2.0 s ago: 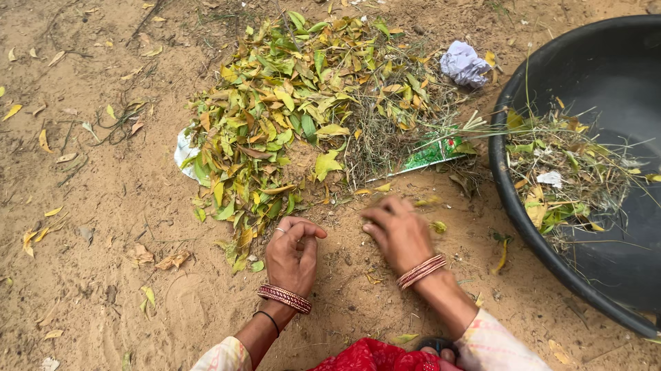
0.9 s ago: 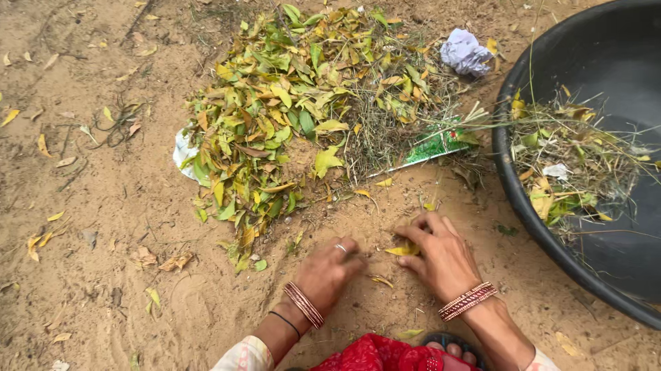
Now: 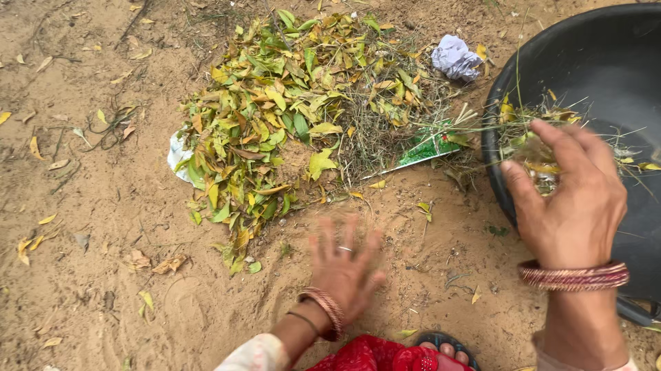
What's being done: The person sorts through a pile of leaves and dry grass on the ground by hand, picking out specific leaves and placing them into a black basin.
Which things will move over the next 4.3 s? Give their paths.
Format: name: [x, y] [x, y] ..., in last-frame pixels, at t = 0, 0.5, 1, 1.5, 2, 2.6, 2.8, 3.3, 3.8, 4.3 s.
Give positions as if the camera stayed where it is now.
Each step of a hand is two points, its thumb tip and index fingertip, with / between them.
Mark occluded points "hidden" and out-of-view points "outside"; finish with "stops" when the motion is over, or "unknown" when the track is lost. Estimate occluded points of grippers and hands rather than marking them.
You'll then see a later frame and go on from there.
long yellow leaf: [542, 167] [560, 158] hidden hidden hidden hidden hidden hidden hidden hidden
handful of leaves and grass bits: hidden hidden hidden hidden [293, 230] [320, 232] [328, 233] [337, 234] [299, 226] hidden
left hand: [382, 274]/[375, 228] [312, 285]/[326, 269] [273, 246]/[263, 226] [310, 246]/[286, 213] [268, 240]/[274, 220] [299, 244]/[286, 226] [311, 250]/[317, 239] [325, 245]/[330, 208] [285, 236]/[291, 212] [294, 233]/[301, 223]
right hand: [505, 163]/[529, 136] [418, 223]/[424, 207] [363, 195]/[369, 173] [368, 211]/[368, 196] [298, 268]/[294, 232] [347, 240]/[341, 226] [361, 231]/[353, 225] [354, 253]/[352, 234] [295, 279]/[291, 243] [348, 252]/[355, 233]

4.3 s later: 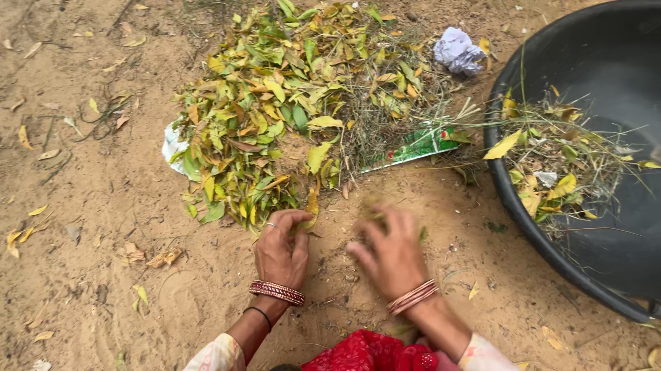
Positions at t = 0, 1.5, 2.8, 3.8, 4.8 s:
left hand: [298, 228]/[306, 218] [341, 242]/[350, 219] [298, 241]/[307, 227] [284, 235]/[294, 226] [342, 260]/[350, 253]
right hand: [353, 247]/[361, 229] [402, 215]/[405, 197] [367, 221]/[367, 215] [305, 247]/[301, 229] [368, 224]/[363, 199]

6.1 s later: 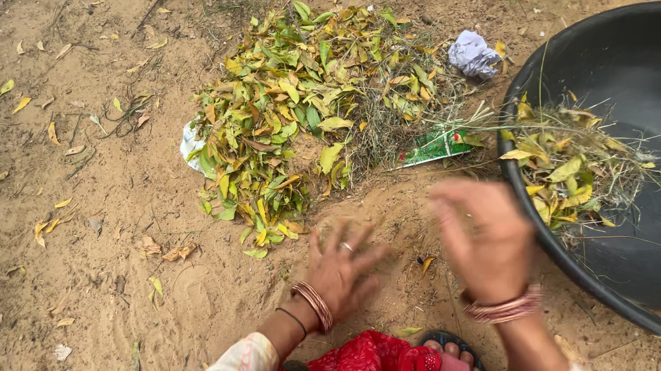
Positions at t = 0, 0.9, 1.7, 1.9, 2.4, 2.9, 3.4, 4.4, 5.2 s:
handful of yellow-green leaves: hidden hidden hidden hidden [308, 212] [363, 203] [358, 197] [324, 229] [303, 235]
left hand: [367, 268]/[376, 236] [287, 231]/[300, 220] [282, 238]/[241, 211] [284, 241]/[265, 215] [274, 230]/[279, 213] [267, 236]/[270, 219] [314, 248]/[322, 219] [300, 238]/[313, 219] [286, 244]/[293, 215]
right hand: [431, 204]/[436, 188] [349, 247]/[348, 232] [403, 213]/[401, 198] [365, 266]/[360, 257] [319, 236]/[324, 197] [360, 216]/[364, 204] [364, 230]/[364, 214] [341, 255]/[335, 230] [313, 258]/[308, 244]

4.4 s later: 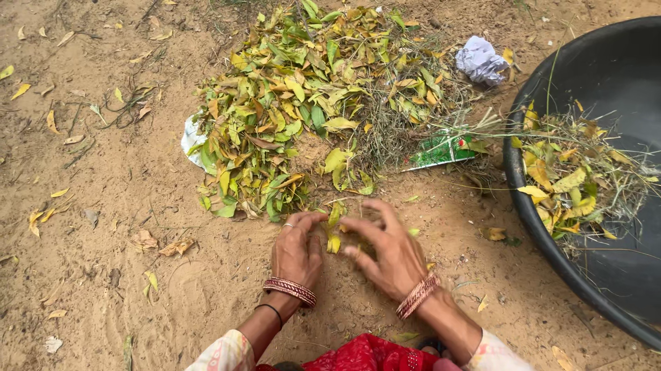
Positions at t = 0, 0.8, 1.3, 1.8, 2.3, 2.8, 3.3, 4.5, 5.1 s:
black plastic basin: [597, 173] [597, 173] [597, 173] [597, 173] [577, 147] [558, 135] stops
handful of yellow-green leaves: [334, 227] [312, 231] [352, 238] [564, 151] hidden hidden hidden hidden hidden
left hand: [309, 234]/[322, 216] [295, 240]/[302, 211] [347, 248]/[355, 226] [461, 184]/[492, 136] [401, 208]/[415, 173] [362, 221]/[378, 188] [326, 232]/[335, 231] [329, 238]/[295, 203] [315, 222]/[328, 214]
right hand: [351, 254]/[345, 228] [321, 255]/[316, 241] [356, 238]/[351, 230] [504, 160]/[547, 133] [461, 186]/[465, 154] [477, 147]/[491, 122] [409, 241]/[398, 239] [365, 199]/[374, 176] [366, 226]/[350, 203]

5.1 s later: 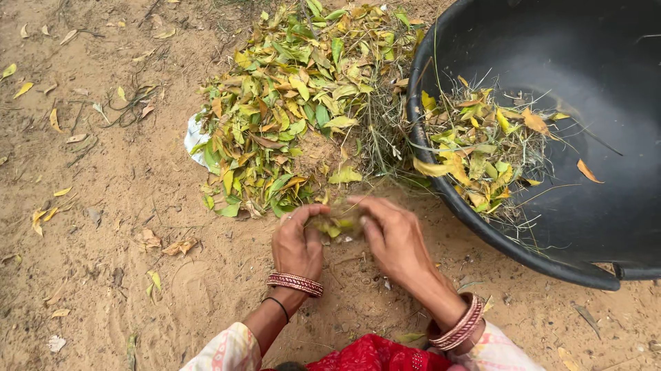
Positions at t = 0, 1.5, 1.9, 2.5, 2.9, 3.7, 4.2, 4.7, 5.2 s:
handful of green leaves and debris: hidden [316, 234] [331, 243] [476, 117] [536, 142] hidden hidden hidden hidden
left hand: [311, 221]/[324, 212] [321, 242]/[309, 218] [321, 261]/[300, 228] [445, 124]/[452, 98] [362, 228]/[356, 201] [311, 235]/[315, 230] [319, 233]/[320, 235] [336, 225]/[335, 219] [324, 233]/[326, 212]
right hand: [362, 225]/[345, 201] [330, 240]/[332, 211] [352, 265]/[348, 210] [476, 138]/[488, 103] [389, 229]/[382, 215] [396, 213]/[383, 202] [369, 233]/[363, 223] [400, 253]/[404, 245] [389, 215]/[384, 213]

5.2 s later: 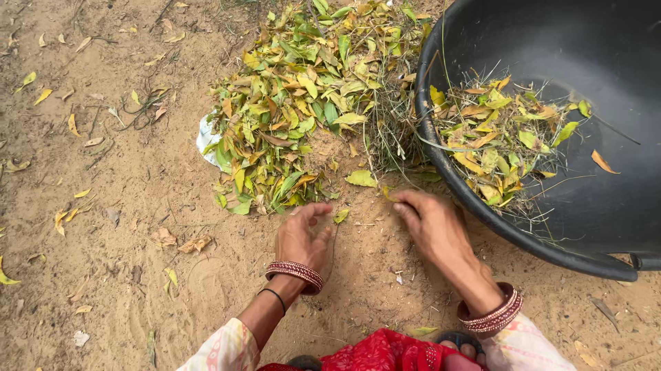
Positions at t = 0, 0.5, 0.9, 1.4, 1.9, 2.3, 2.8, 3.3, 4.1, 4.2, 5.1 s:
left hand: [328, 231]/[329, 210] [320, 232]/[320, 214] [329, 204]/[330, 195] [400, 262]/[424, 236] [325, 230]/[345, 225] [308, 232]/[309, 217] [309, 231]/[307, 211] [307, 235]/[309, 213] [326, 225]/[324, 209] [341, 233]/[348, 222] [322, 233]/[327, 196]
right hand: [392, 211]/[387, 208] [331, 242]/[325, 223] [422, 118]/[419, 108] [349, 220]/[346, 209] [356, 233]/[348, 210] [368, 186]/[379, 149] [375, 182]/[397, 152] [395, 192]/[399, 175] [353, 261]/[352, 242] [358, 262]/[351, 250] [386, 197]/[387, 171]

